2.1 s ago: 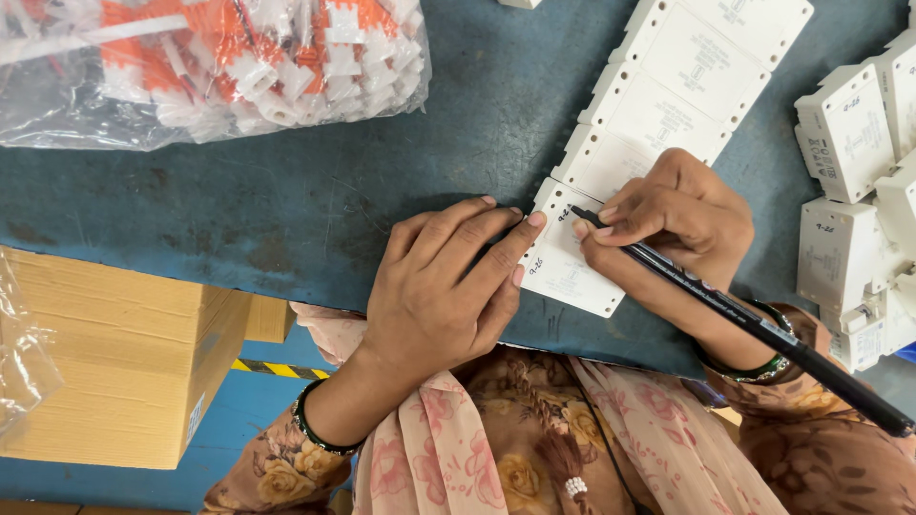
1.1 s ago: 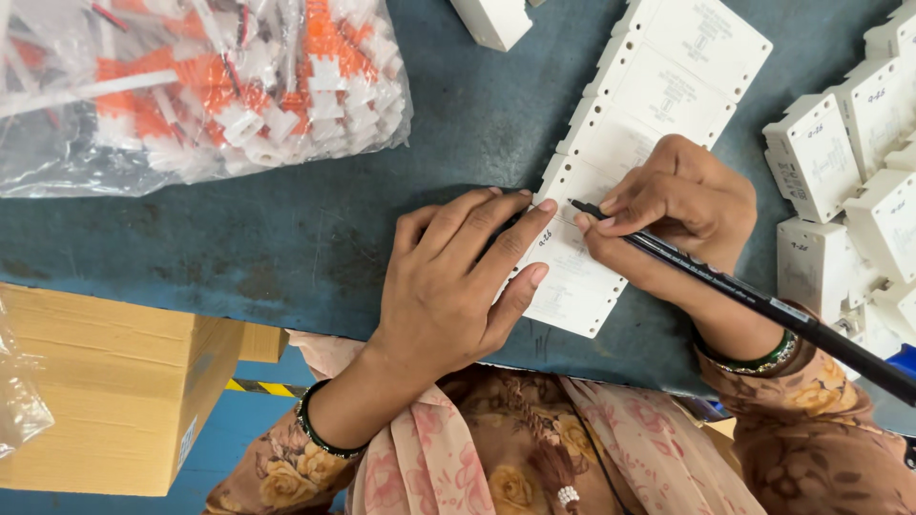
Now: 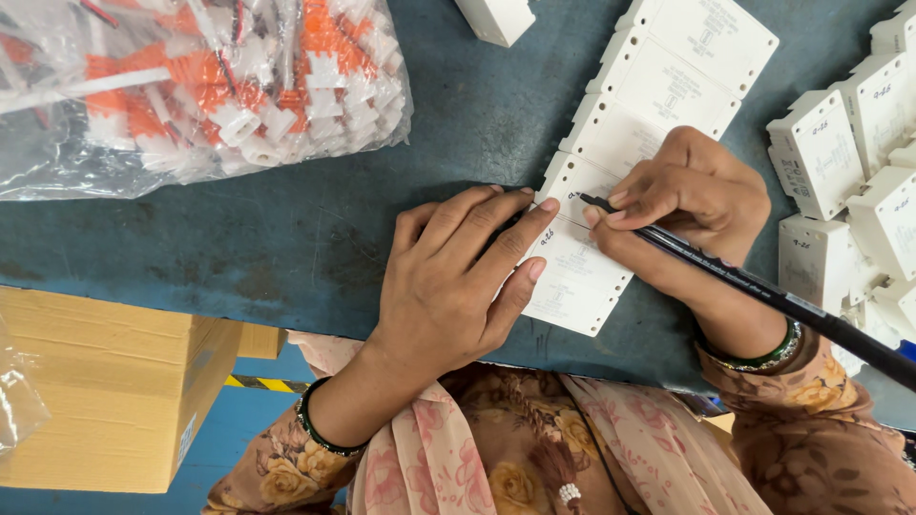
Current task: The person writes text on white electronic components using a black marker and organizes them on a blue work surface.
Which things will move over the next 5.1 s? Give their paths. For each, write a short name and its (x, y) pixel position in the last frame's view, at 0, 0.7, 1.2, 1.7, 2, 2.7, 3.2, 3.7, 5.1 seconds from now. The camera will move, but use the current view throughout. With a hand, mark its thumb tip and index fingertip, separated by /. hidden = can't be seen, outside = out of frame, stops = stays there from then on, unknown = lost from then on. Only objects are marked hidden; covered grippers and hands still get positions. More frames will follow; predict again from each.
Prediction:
black marker pen: (751, 286) (753, 288) (754, 285) (755, 283) (794, 221) (773, 220) (764, 220) (765, 222) (770, 216)
left hand: (540, 265)/(549, 200) (539, 263)/(549, 201) (539, 263)/(550, 201) (540, 263)/(551, 202) (556, 245)/(564, 170) (538, 186)/(573, 131) stops
right hand: (592, 221)/(620, 223) (593, 214)/(621, 214) (596, 209)/(626, 216) (609, 209)/(636, 214) (653, 154)/(693, 167) (615, 161)/(644, 167) (614, 162)/(640, 169) (620, 167)/(645, 165) (620, 144)/(655, 153)

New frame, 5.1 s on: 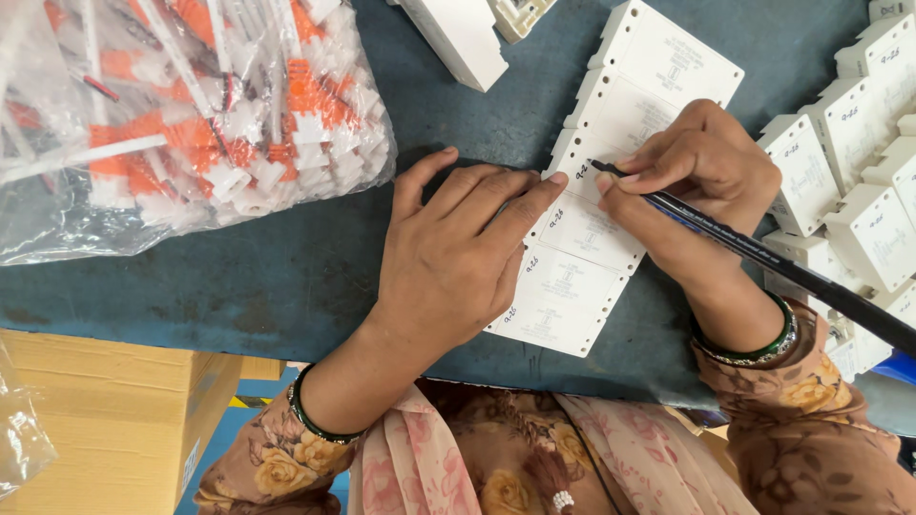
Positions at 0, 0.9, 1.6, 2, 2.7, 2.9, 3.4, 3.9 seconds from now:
black marker pen: (756, 252) (850, 145) (866, 333) (808, 288) (788, 288) (785, 287) (791, 280) (797, 280)
row of white electronic components: (610, 179) (611, 206) (590, 268) (586, 253) stops
left hand: (521, 227)/(556, 175) (515, 236)/(553, 184) (576, 210)/(614, 185) (570, 208)/(610, 181) (566, 209)/(603, 173) stops
right hand: (605, 179)/(640, 189) (689, 80)/(732, 84) (674, 220)/(707, 238) (639, 204)/(677, 214) (632, 205)/(666, 214) (631, 204)/(664, 213) (633, 201)/(665, 211) (632, 196)/(671, 210)

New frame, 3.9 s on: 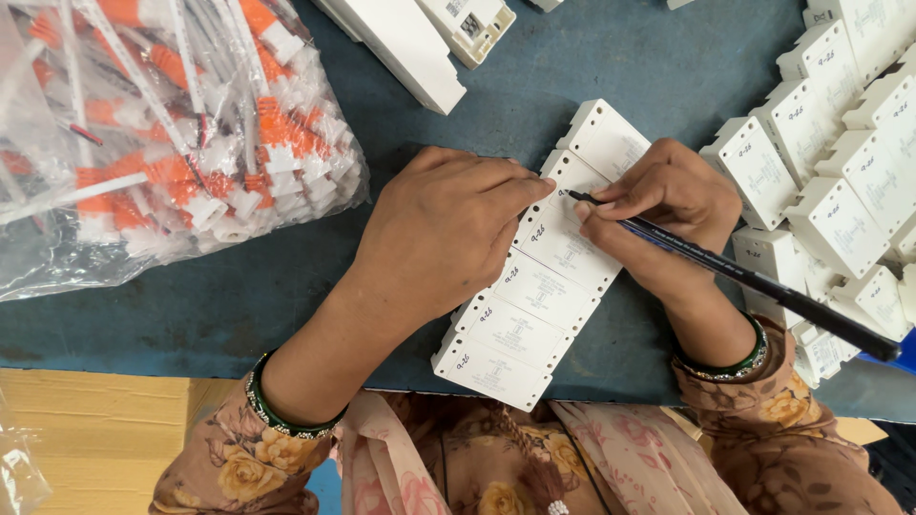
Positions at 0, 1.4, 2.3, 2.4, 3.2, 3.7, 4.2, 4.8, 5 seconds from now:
black marker pen: (734, 272) (729, 271) (813, 218) (808, 215) (752, 234) (749, 237) (750, 235) (756, 238) (749, 241)
left hand: (515, 217)/(545, 183) (514, 221)/(545, 187) (539, 194)/(573, 163) (560, 179)/(591, 152) (541, 161)/(577, 131) (545, 164)/(580, 133) stops
right hand: (582, 206)/(617, 216) (586, 202)/(615, 212) (649, 146)/(681, 159) (632, 141)/(662, 159) (606, 170)/(636, 176) stops

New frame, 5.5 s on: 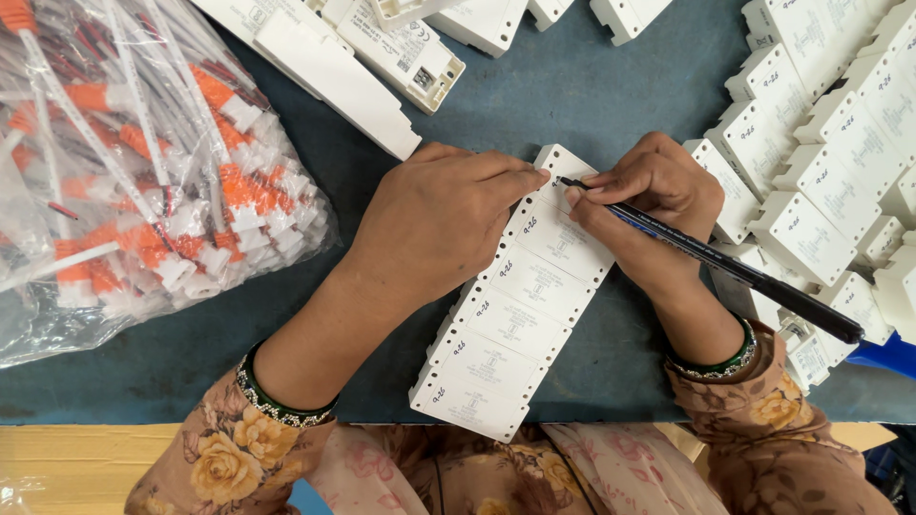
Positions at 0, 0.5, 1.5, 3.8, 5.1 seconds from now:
black marker pen: (711, 257) (721, 256) (814, 242) hidden (610, 426)
row of white electronic components: (524, 293) (524, 293) (536, 296) hidden outside
left hand: (509, 205)/(540, 175) (511, 203)/(543, 172) (527, 213)/(557, 158) (746, 66)/outside (572, 200)/(612, 126)
right hand: (574, 192)/(601, 201) (578, 190)/(605, 197) (788, 163)/(759, 94) unknown

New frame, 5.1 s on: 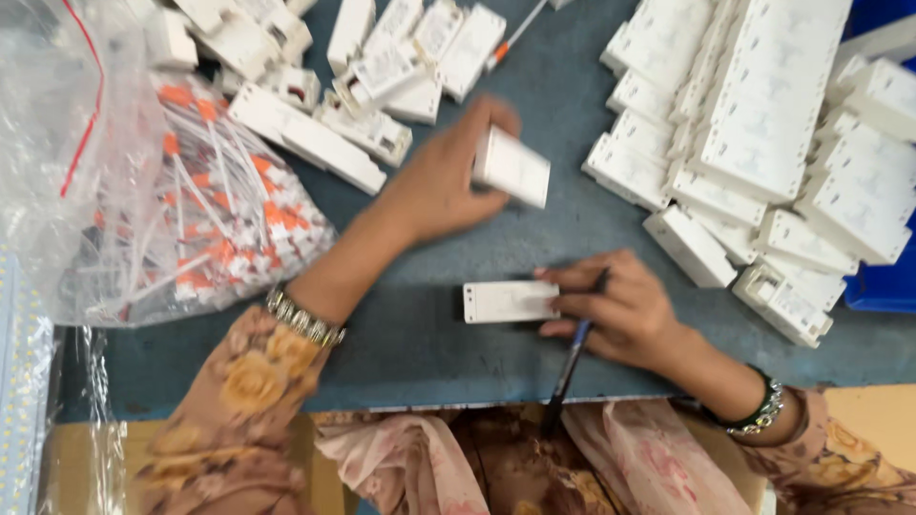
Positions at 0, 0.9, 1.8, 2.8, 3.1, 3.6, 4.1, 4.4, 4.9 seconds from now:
black marker pen: (575, 351) (616, 321) (579, 286) (586, 290) (582, 286) (582, 290) (581, 291) (601, 285) (616, 293)
white rectangular electronic component: (511, 300) (512, 323) stops
white rectangular electronic component: (512, 167) (504, 284) stops
white rectangular electronic component: hidden (502, 109) (515, 243) (512, 293) stops
white rectangular electronic component: hidden hidden (491, 200) (501, 202) (506, 195) (501, 196) (500, 257) stops
white rectangular electronic component: hidden hidden (519, 133) (500, 131) (500, 131) (500, 131) (506, 129) (506, 154) (509, 217)
left hand: (502, 192)/(504, 138) (498, 157)/(509, 60) (508, 158)/(516, 121) (464, 220)/(487, 177) (473, 201)/(497, 154) (494, 205)/(494, 161) (503, 158)/(508, 127) (490, 169)/(504, 131) (396, 157)/(416, 111)
right hand: (546, 325)/(556, 299) (588, 281)/(607, 267) (553, 258)/(561, 238) (560, 264)/(563, 244) (559, 266)/(562, 245) (557, 266)/(562, 244) (557, 266)/(562, 244) (570, 257)/(585, 232) (582, 258)/(598, 237)

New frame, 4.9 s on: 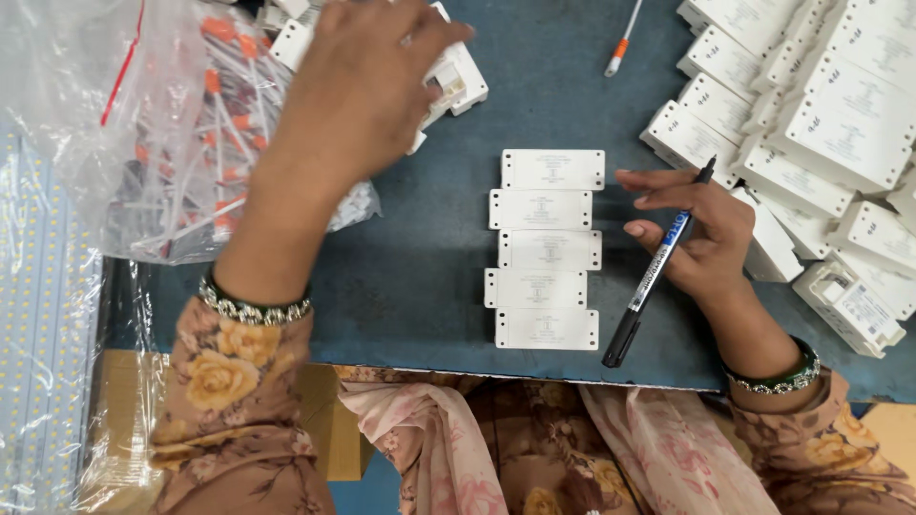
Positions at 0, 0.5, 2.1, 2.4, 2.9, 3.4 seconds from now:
white rectangular electronic component: (447, 64) (507, 16) (568, 135) stops
white rectangular electronic component: hidden hidden (450, 11) (416, 216) (415, 235) (415, 235)
white rectangular electronic component: (372, 101) (372, 101) (372, 101) (372, 101) (423, 183) (432, 188)
white rectangular electronic component: hidden hidden (393, 84) (393, 84) (393, 84) (416, 101)
left hand: (434, 105)/(458, 54) (507, 66)/(506, 4) (435, 1)/(404, 4) (429, 259)/(429, 222) (431, 176)/(441, 153) (411, 108)/(427, 77)

